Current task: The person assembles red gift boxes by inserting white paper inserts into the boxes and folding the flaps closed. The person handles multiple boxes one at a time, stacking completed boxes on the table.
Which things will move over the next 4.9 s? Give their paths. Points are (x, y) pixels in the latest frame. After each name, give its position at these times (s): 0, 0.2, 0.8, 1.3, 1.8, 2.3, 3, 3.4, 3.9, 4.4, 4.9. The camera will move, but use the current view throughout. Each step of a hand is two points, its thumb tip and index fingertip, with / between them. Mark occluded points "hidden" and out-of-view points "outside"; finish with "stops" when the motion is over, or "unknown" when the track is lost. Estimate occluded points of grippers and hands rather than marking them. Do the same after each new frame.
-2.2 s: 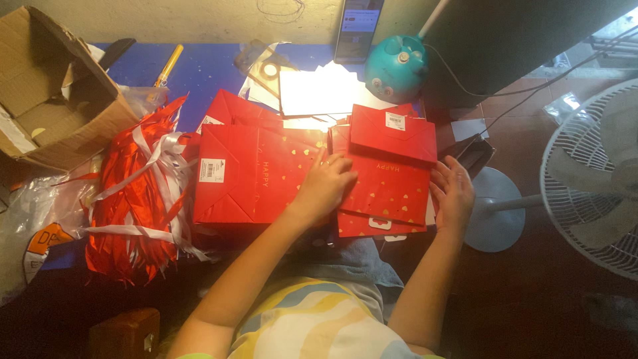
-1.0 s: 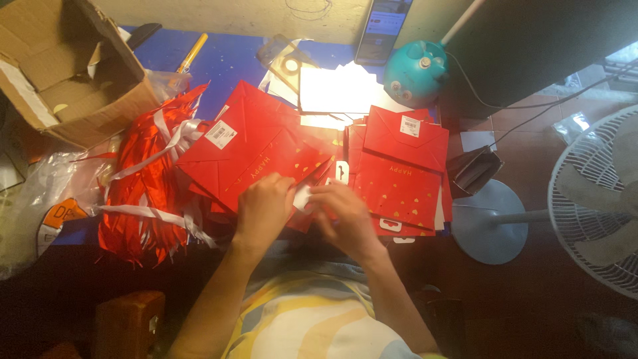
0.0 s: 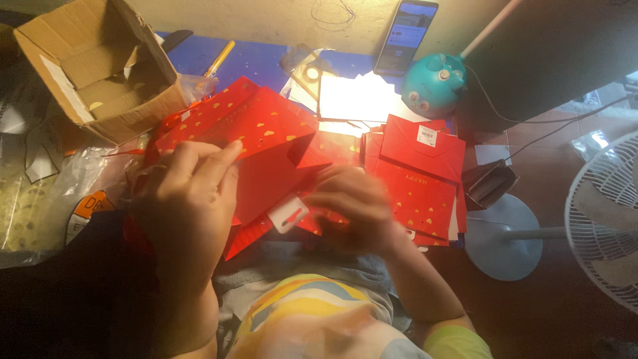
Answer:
red Valentine gift bag: (257, 160) (256, 164) (243, 165) (258, 165) (258, 159) (287, 152) (311, 164) (309, 163) (314, 167) (296, 153) (280, 129)
white paper insert: (356, 99) (356, 99) (345, 101) (363, 110) (403, 115) (278, 237) hidden hidden hidden hidden hidden
left hand: (232, 163)/(235, 150) (227, 179)/(232, 159) (229, 188)/(236, 167) (242, 180)/(248, 161) (249, 159)/(252, 145) (272, 145)/(273, 129) (304, 131)/(293, 138) (292, 133)/(293, 122) (290, 152)/(296, 139) (257, 137)/(265, 121) (188, 148)/(197, 107)
right hand: (318, 210)/(316, 201) (360, 116)/(365, 109) (360, 129)/(356, 79) (375, 140)/(376, 94) (379, 168)/(384, 93) (312, 196)/(303, 178) (302, 169)/(301, 162) (290, 171)/(288, 161) (283, 207)/(278, 192) (272, 218)/(260, 192) (348, 188)/(387, 114)

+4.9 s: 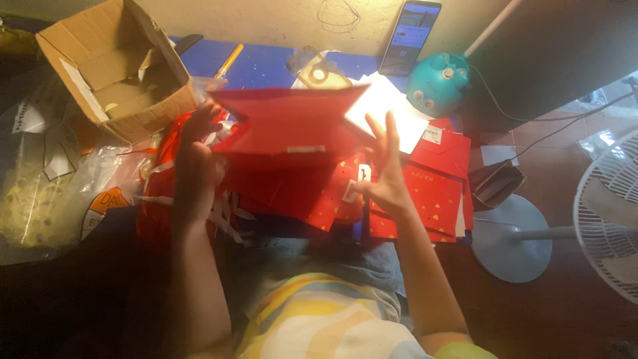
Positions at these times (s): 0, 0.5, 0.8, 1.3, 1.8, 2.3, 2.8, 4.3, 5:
red Valentine gift bag: (287, 130) (296, 143) (295, 127) (295, 133) (350, 191) (430, 189) (428, 190) (432, 179) (432, 179)
red Valentine gift bag: (294, 194) (294, 194) (294, 194) (294, 194) (294, 194) (294, 194) (294, 194) (297, 155) (286, 144)
left hand: (198, 146)/(207, 108) (267, 168)/(243, 125) (263, 170)/(251, 132) (250, 168)/(251, 154) (265, 184)/(272, 177) (345, 201)/(365, 188) (349, 209)/(355, 195) (262, 168)/(264, 150) (223, 156)/(231, 136)
right hand: (354, 187)/(392, 114) (335, 175)/(357, 126) (333, 172)/(342, 134) (347, 168)/(343, 154) (412, 178)/(374, 162) (466, 215)/(498, 182) (466, 200)/(485, 178) (296, 179)/(296, 173) (362, 111)/(364, 100)

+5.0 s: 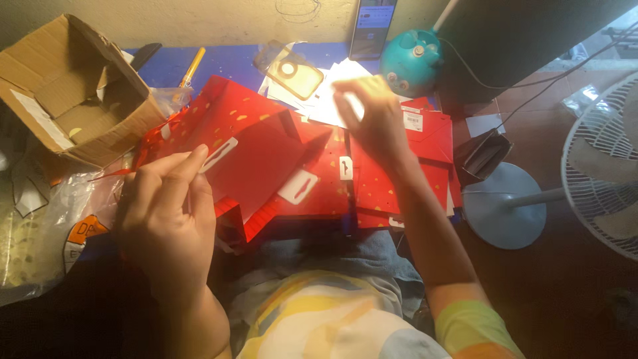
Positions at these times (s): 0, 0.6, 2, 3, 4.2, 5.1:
red Valentine gift bag: (244, 155) (267, 171) (313, 169) (311, 158) (299, 158) (306, 166)
white paper insert: (344, 103) (361, 96) hidden hidden hidden hidden
left hand: (196, 168)/(199, 147) (204, 177)/(205, 152) (281, 200)/(295, 125) (280, 202)/(295, 136) (239, 153)/(220, 117) (268, 231)/(239, 157)
right hand: (338, 100)/(338, 89) (393, 95)/(385, 90) (330, 153)/(322, 145) (312, 162)/(304, 151) (427, 141)/(405, 95) (350, 189)/(358, 160)

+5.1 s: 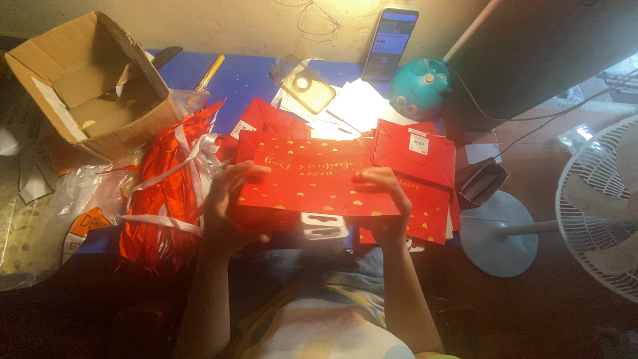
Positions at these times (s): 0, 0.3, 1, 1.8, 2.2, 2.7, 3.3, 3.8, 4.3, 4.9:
red Valentine gift bag: hidden (298, 190) (309, 207) (309, 219) (325, 203) (420, 181) (409, 175) (386, 182) stops
red Valentine gift bag: hidden hidden (281, 153) (281, 153) (281, 153) (281, 153) (281, 153) (281, 153) (260, 179) (264, 182)
left hand: (270, 238)/(248, 164) (261, 183)/(275, 167) (262, 204)/(276, 194) (264, 216)/(275, 206) (286, 217)/(299, 199) (367, 203)/(390, 176) (371, 221)/(373, 200) (337, 211)/(330, 178) (331, 214)/(322, 191) (261, 183)/(259, 178)
right hand: (352, 204)/(362, 177) (362, 193)/(362, 164) (360, 204)/(358, 182) (381, 201)/(373, 188) (383, 209)/(390, 180) (463, 197)/(481, 176) (409, 200)/(421, 183) (353, 197)/(353, 179) (340, 203)/(337, 188) (302, 207)/(312, 219)

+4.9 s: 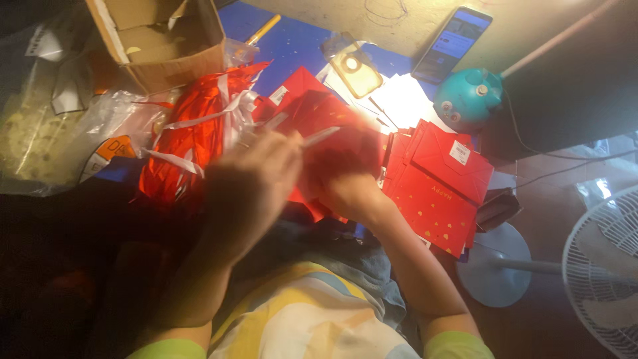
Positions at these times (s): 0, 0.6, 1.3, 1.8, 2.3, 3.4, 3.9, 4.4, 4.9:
red Valentine gift bag: (319, 150) (293, 142) (305, 126) (308, 133) (297, 141) (311, 129) (341, 136) (354, 155) (362, 154)
white paper insert: hidden (401, 103) (398, 100) (413, 77) (396, 132) (302, 196) (337, 161) hidden hidden
left hand: (293, 154)/(291, 149) (261, 143)/(264, 124) (282, 156)/(288, 134) (280, 155)/(284, 138) (264, 154)/(268, 134) (277, 111)/(296, 99) (284, 144)/(337, 97) (337, 183)/(382, 129) (305, 159)/(352, 104)
right hand: (318, 189)/(324, 204) (428, 88)/(425, 89) (406, 107)/(421, 92) (433, 67)/(436, 66) (396, 107)/(399, 104) (388, 145)/(375, 142) (406, 135)/(403, 127) (357, 136)/(356, 131) (346, 140)/(344, 130)

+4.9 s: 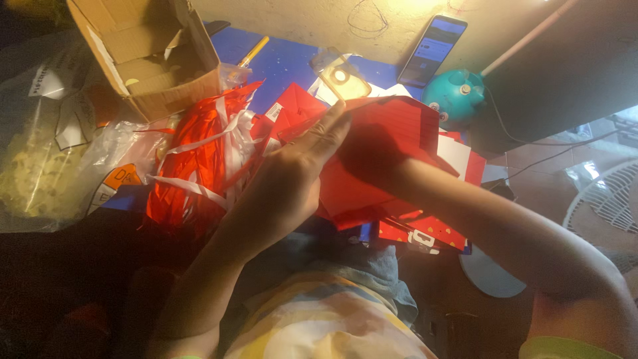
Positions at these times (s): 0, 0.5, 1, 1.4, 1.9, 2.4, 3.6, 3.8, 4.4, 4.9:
red Valentine gift bag: (364, 160) (349, 164) (351, 146) (329, 170) (317, 181) (318, 181) (311, 188) (311, 190) (422, 206) (430, 207)
white paper insert: (451, 157) (451, 157) (451, 157) (451, 157) (451, 157) (451, 157) (451, 157) (451, 157) (401, 139) (408, 132)
left hand: (306, 169)/(347, 114) (297, 177)/(336, 134) (281, 154)/(264, 123) (245, 153)/(270, 137) (278, 155)/(263, 136) (280, 154)/(272, 147) (282, 167)/(274, 149) (280, 169)/(272, 146) (364, 131)/(358, 111) (370, 135)/(366, 98)
right hand: (341, 148)/(338, 139) (303, 182)/(300, 170) (466, 123)/(422, 98) (423, 137)/(382, 119) (359, 165)/(368, 136) (361, 164)/(359, 147) (360, 163)/(350, 163) (355, 168)/(351, 158) (473, 207)/(489, 189) (479, 212)/(491, 198)

